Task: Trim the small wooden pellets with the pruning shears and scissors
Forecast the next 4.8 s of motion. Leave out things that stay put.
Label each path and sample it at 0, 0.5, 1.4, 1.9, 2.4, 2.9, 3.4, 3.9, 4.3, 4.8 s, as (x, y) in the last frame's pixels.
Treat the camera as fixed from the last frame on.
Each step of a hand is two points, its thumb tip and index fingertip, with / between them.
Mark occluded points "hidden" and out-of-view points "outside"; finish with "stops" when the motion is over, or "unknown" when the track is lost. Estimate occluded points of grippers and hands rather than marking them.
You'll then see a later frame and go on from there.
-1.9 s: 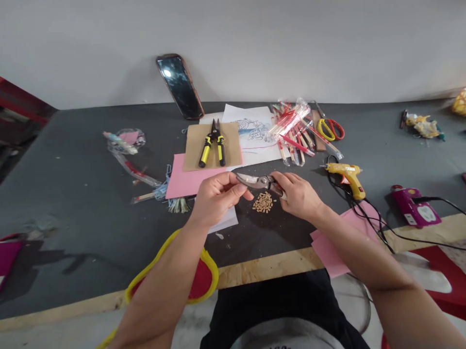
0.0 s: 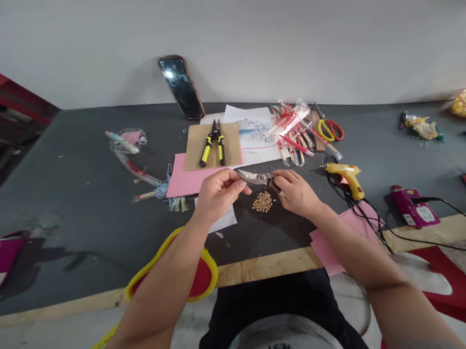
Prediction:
left hand: (251, 182)/(243, 186) (249, 181)/(243, 188) (251, 183)/(245, 187) (248, 182)/(244, 186) (253, 182)/(246, 189) (252, 181)/(247, 190) (255, 187)/(251, 197) (255, 183)/(248, 187) stops
right hand: (280, 189)/(272, 187) (275, 192)/(271, 188) (278, 191)/(271, 186) (273, 192)/(269, 189) (276, 191)/(271, 188) (278, 194)/(267, 177) (278, 193)/(267, 179) (277, 189)/(273, 186) (280, 191)/(273, 187) (279, 191)/(270, 182)

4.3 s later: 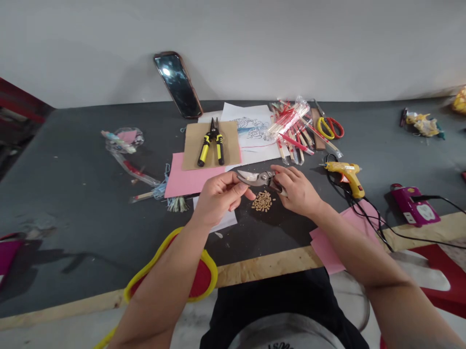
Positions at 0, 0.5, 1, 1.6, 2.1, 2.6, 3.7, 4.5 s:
right hand: (279, 190)/(272, 186) (278, 191)/(270, 181) (281, 190)/(269, 172) (278, 190)/(269, 173) (279, 189)/(267, 172) (281, 188)/(268, 168) (276, 191)/(264, 168) (281, 195)/(263, 176)

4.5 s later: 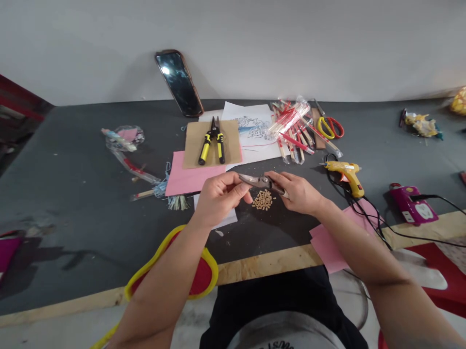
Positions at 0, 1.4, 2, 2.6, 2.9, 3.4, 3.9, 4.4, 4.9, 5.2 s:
pruning shears with red and white handles: (267, 182) hidden (272, 171) (272, 171) (272, 171) (284, 164) (291, 151) (306, 152) (276, 170) (271, 173)
thin wooden stick: hidden (201, 204) (202, 202) (203, 200) (209, 197) (208, 190) (205, 190) (227, 179) (230, 178) (231, 178)
left hand: (254, 184)/(250, 193) (245, 181)/(248, 183) (244, 185)/(251, 188) (239, 177)/(242, 178) (240, 176)/(242, 178) (246, 177)/(249, 178) (241, 175)/(247, 175) (238, 174)/(241, 172) (246, 174)/(244, 174) (253, 177)/(247, 180)
right hand: (281, 193)/(264, 175) (230, 148)/(226, 147) (214, 146)/(214, 148) (264, 184)/(262, 187) (268, 189)/(264, 193) (283, 177)/(286, 174) (292, 163)/(292, 167) (300, 181)/(303, 171) (290, 186)/(276, 177) (284, 189)/(273, 179)

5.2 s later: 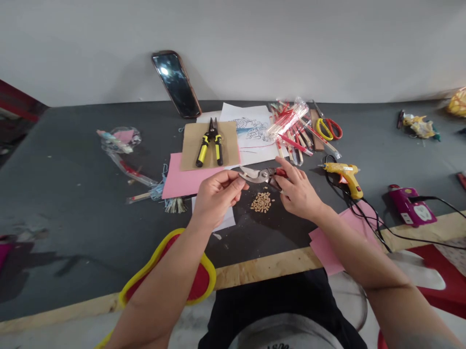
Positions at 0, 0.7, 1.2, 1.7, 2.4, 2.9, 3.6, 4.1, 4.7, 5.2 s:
pruning shears with red and white handles: (269, 175) (284, 163) (286, 166) stops
left hand: (251, 180)/(245, 183) (252, 178)/(246, 179) (255, 180)/(251, 182) (270, 195)/(266, 197) (268, 203)/(266, 204) stops
right hand: (283, 191)/(271, 181) (284, 178)/(284, 172) (271, 198)/(272, 198) (271, 193)/(269, 198) (266, 199)/(268, 201) stops

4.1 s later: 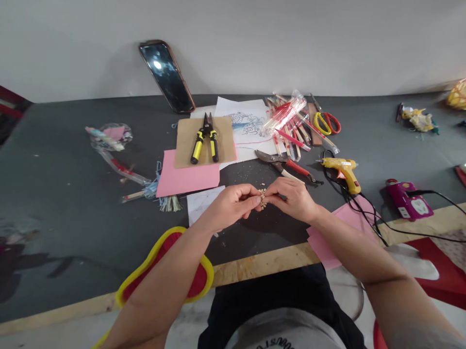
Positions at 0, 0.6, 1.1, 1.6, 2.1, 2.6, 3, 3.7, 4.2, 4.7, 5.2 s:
pruning shears with red and white handles: (282, 162) (282, 162) (282, 162) (282, 162) (282, 162) (283, 160) (284, 157) (267, 173) (264, 174) stops
thin wooden stick: hidden hidden hidden hidden (235, 189) (214, 204) (217, 205) (224, 179) hidden hidden hidden
left hand: (264, 198)/(262, 204) (264, 199)/(262, 203) (264, 199)/(262, 204) (263, 198)/(262, 205) (253, 186)/(250, 193) (230, 166)/(229, 170) (239, 171)/(237, 175) (232, 171)/(234, 170) (239, 174)/(241, 178) (248, 180)/(248, 186) (249, 182)/(250, 189)
right hand: (262, 197)/(265, 200) (262, 199)/(265, 201) (262, 198)/(265, 200) (261, 200)/(265, 201) (266, 193)/(265, 197) (283, 169)/(284, 170) (283, 168)/(286, 170) (283, 185)/(274, 180) (277, 187)/(267, 178) (276, 188)/(266, 180) (274, 189)/(269, 168)

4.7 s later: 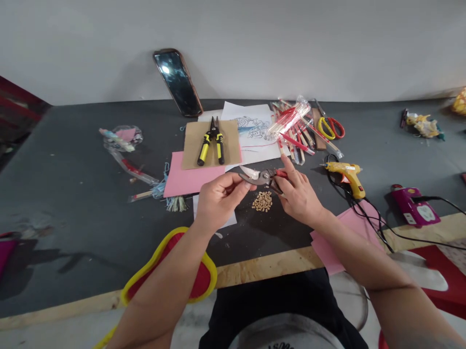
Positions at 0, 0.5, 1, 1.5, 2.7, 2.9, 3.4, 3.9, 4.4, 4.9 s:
left hand: (255, 182)/(254, 188) (255, 184)/(256, 190) (256, 188)/(258, 196) (258, 188)/(259, 194) (255, 187)/(253, 193) (258, 190)/(253, 195) (257, 190)/(253, 194) (256, 186)/(251, 191) (258, 195)/(255, 197) (256, 186)/(253, 191)
right hand: (280, 191)/(271, 182) (279, 192)/(274, 170) (280, 195)/(274, 174) (282, 192)/(273, 168) (283, 194)/(271, 166) (283, 195)/(270, 166) (285, 197)/(270, 177) (283, 190)/(272, 177) (285, 197)/(270, 172) (284, 192)/(270, 170)

